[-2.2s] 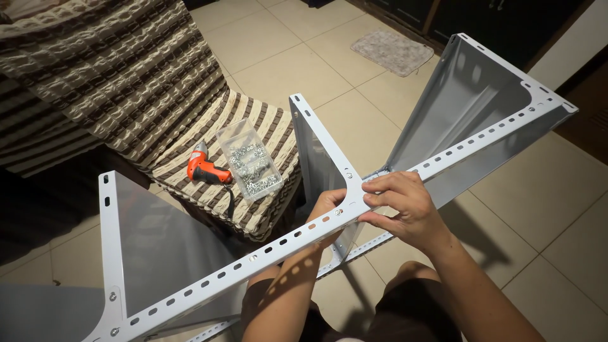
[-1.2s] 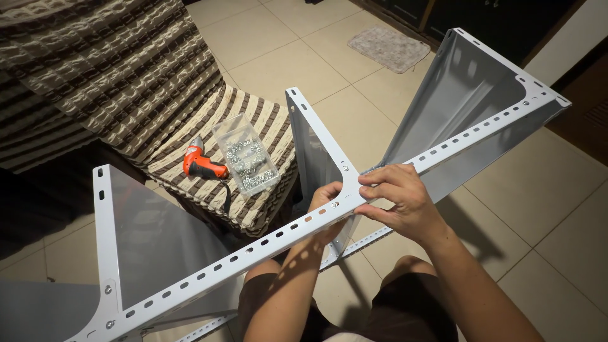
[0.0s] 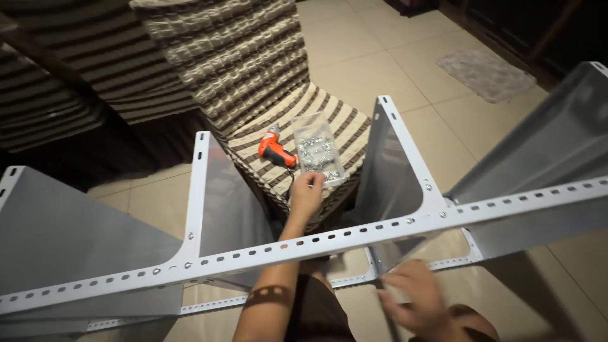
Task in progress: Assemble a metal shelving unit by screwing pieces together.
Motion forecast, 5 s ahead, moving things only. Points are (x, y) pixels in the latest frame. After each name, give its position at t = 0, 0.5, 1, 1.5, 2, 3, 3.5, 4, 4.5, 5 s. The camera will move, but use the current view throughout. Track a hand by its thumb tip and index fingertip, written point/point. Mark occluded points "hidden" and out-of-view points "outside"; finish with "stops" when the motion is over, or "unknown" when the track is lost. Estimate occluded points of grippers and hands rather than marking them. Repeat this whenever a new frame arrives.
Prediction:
small silver bolt: hidden hidden hidden hidden hidden (328, 147) (374, 176) (441, 217) (446, 217) hidden
left hand: (323, 176)/(322, 178) (303, 181)/(307, 168) (301, 157)/(303, 159) (307, 135)/(308, 137) (305, 137)/(305, 138) (297, 128)/(296, 130) (338, 189)/(343, 191) (428, 228)/(421, 220) (421, 226)/(414, 222) (382, 217)/(386, 212)
right hand: (382, 288)/(388, 274) (320, 176)/(318, 173) (315, 169)/(316, 170) (320, 172)/(319, 172) (322, 170)/(319, 168) (333, 141)/(329, 146) (372, 218)/(370, 221) (446, 226)/(446, 219) (449, 222)/(457, 221) (448, 219)/(458, 211)

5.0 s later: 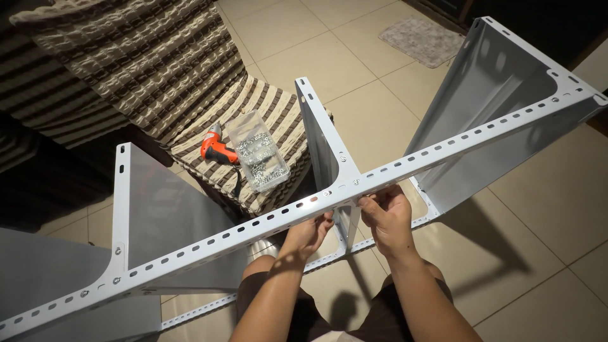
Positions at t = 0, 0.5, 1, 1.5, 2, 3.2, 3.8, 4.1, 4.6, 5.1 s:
left hand: (319, 204)/(323, 199) (331, 190)/(334, 186) (337, 184)/(345, 182) (351, 180)/(357, 179) (357, 185)/(361, 185) stops

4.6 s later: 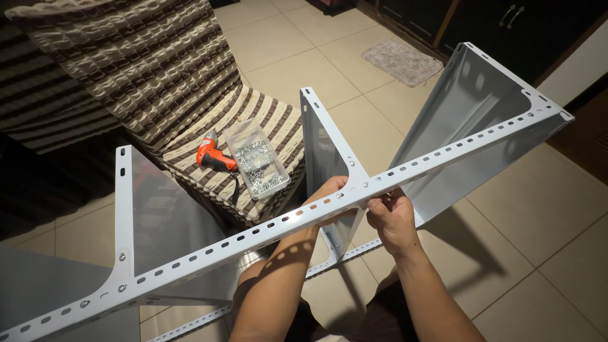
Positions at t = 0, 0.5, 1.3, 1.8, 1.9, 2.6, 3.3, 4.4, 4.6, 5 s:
left hand: (358, 186)/(363, 189) (358, 188)/(364, 190) (318, 235)/(320, 229) (340, 211)/(342, 209) (346, 210)/(347, 207) (355, 209)/(358, 206) (356, 208)/(362, 205) (350, 207)/(358, 199) (347, 202)/(356, 198) (353, 213)/(356, 200)
right hand: (372, 201)/(376, 191) (372, 202)/(376, 192) (390, 210)/(390, 206) (378, 221)/(377, 211) (376, 220)/(374, 210) (367, 220)/(372, 216) (366, 218)/(370, 211) (361, 217)/(366, 209) stops

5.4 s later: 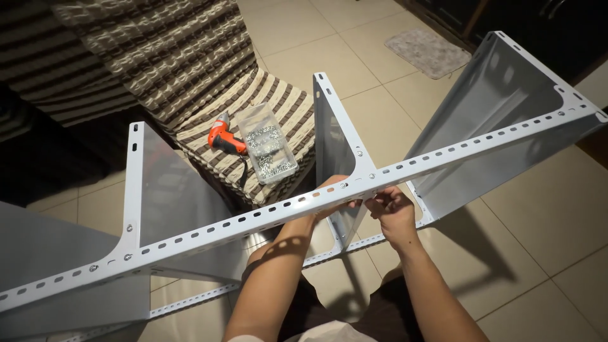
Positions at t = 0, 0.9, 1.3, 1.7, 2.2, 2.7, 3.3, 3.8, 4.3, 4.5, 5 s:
orange cordless screwdriver: (221, 135) (221, 135) (202, 132) (206, 132) (266, 198) (377, 274) (392, 270) (393, 266) (395, 262) (391, 264) (401, 259)
clear plastic box of nuts and bolts: (267, 143) (267, 143) (248, 141) (242, 128) (259, 131) stops
left hand: (361, 184)/(365, 189) (257, 163)/(260, 164) (224, 152)/(206, 130) (226, 155)/(219, 143) (236, 226)/(238, 220) (335, 232)/(334, 230) (359, 213)/(363, 206) (355, 207)/(360, 202) stops
right hand: (368, 202)/(374, 195) (325, 231)/(333, 233) (249, 188)/(259, 163) (246, 173)/(260, 147) (272, 228)/(270, 213) (356, 291)/(363, 262) (379, 285)/(386, 263) (381, 283)/(383, 262) (381, 280)/(384, 259) (378, 281)/(382, 259) (384, 278)/(383, 264)

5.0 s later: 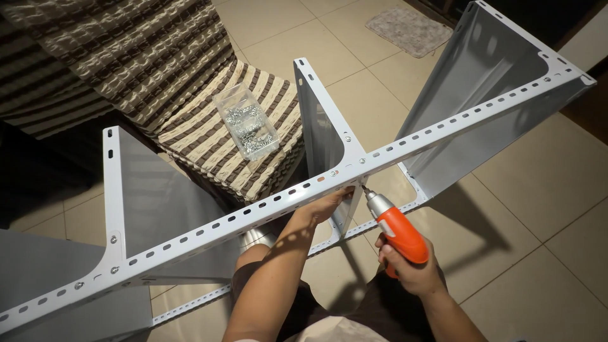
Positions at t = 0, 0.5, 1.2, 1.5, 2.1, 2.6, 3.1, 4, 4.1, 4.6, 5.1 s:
orange cordless screwdriver: (399, 233) (395, 235) (388, 237) (384, 236) (412, 239) (408, 229) (409, 230) (407, 229) (407, 229) (408, 227) (397, 232)
left hand: (352, 186)/(355, 184) (352, 186)/(355, 185) (352, 185)/(353, 179) (346, 178)/(351, 180) (352, 170)/(362, 169) (355, 178)/(362, 167) (356, 180)/(364, 166) (352, 183)/(362, 169) (347, 184)/(362, 172) (343, 180)/(358, 172) (342, 175)/(358, 171)
right hand: (384, 250)/(382, 237) (380, 252)/(384, 245) (379, 249)/(382, 227) (398, 243)/(393, 208) (408, 251)/(415, 216) (399, 250)/(405, 212) (398, 249)/(403, 220) (393, 245)/(400, 223) (393, 243)/(400, 223) (393, 242)/(401, 221) (391, 242)/(401, 208)

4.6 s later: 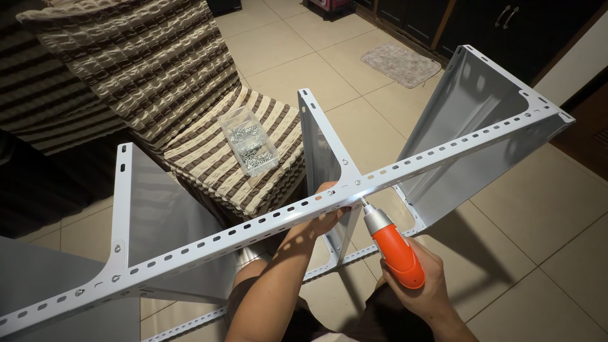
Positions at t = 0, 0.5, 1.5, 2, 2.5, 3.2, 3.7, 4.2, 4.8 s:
orange cordless screwdriver: (395, 252) (384, 256) (403, 159) (387, 155) (383, 151) (370, 165) (363, 129) (359, 131) (352, 132)
left hand: (334, 205)/(350, 198) (333, 200)/(349, 197) (351, 193)/(358, 188) (347, 192)/(355, 187) (350, 193)/(359, 187) (346, 193)/(358, 187) (341, 178)/(343, 171) (339, 173)/(343, 170) (335, 174)/(340, 174)
right hand: (381, 267)/(389, 246) (379, 267)/(387, 233) (398, 189)/(396, 166) (388, 179)/(391, 166) (385, 175)/(386, 159) (389, 188)/(367, 164) (379, 150)/(372, 129) (373, 151)/(369, 135) (370, 156)/(365, 138)

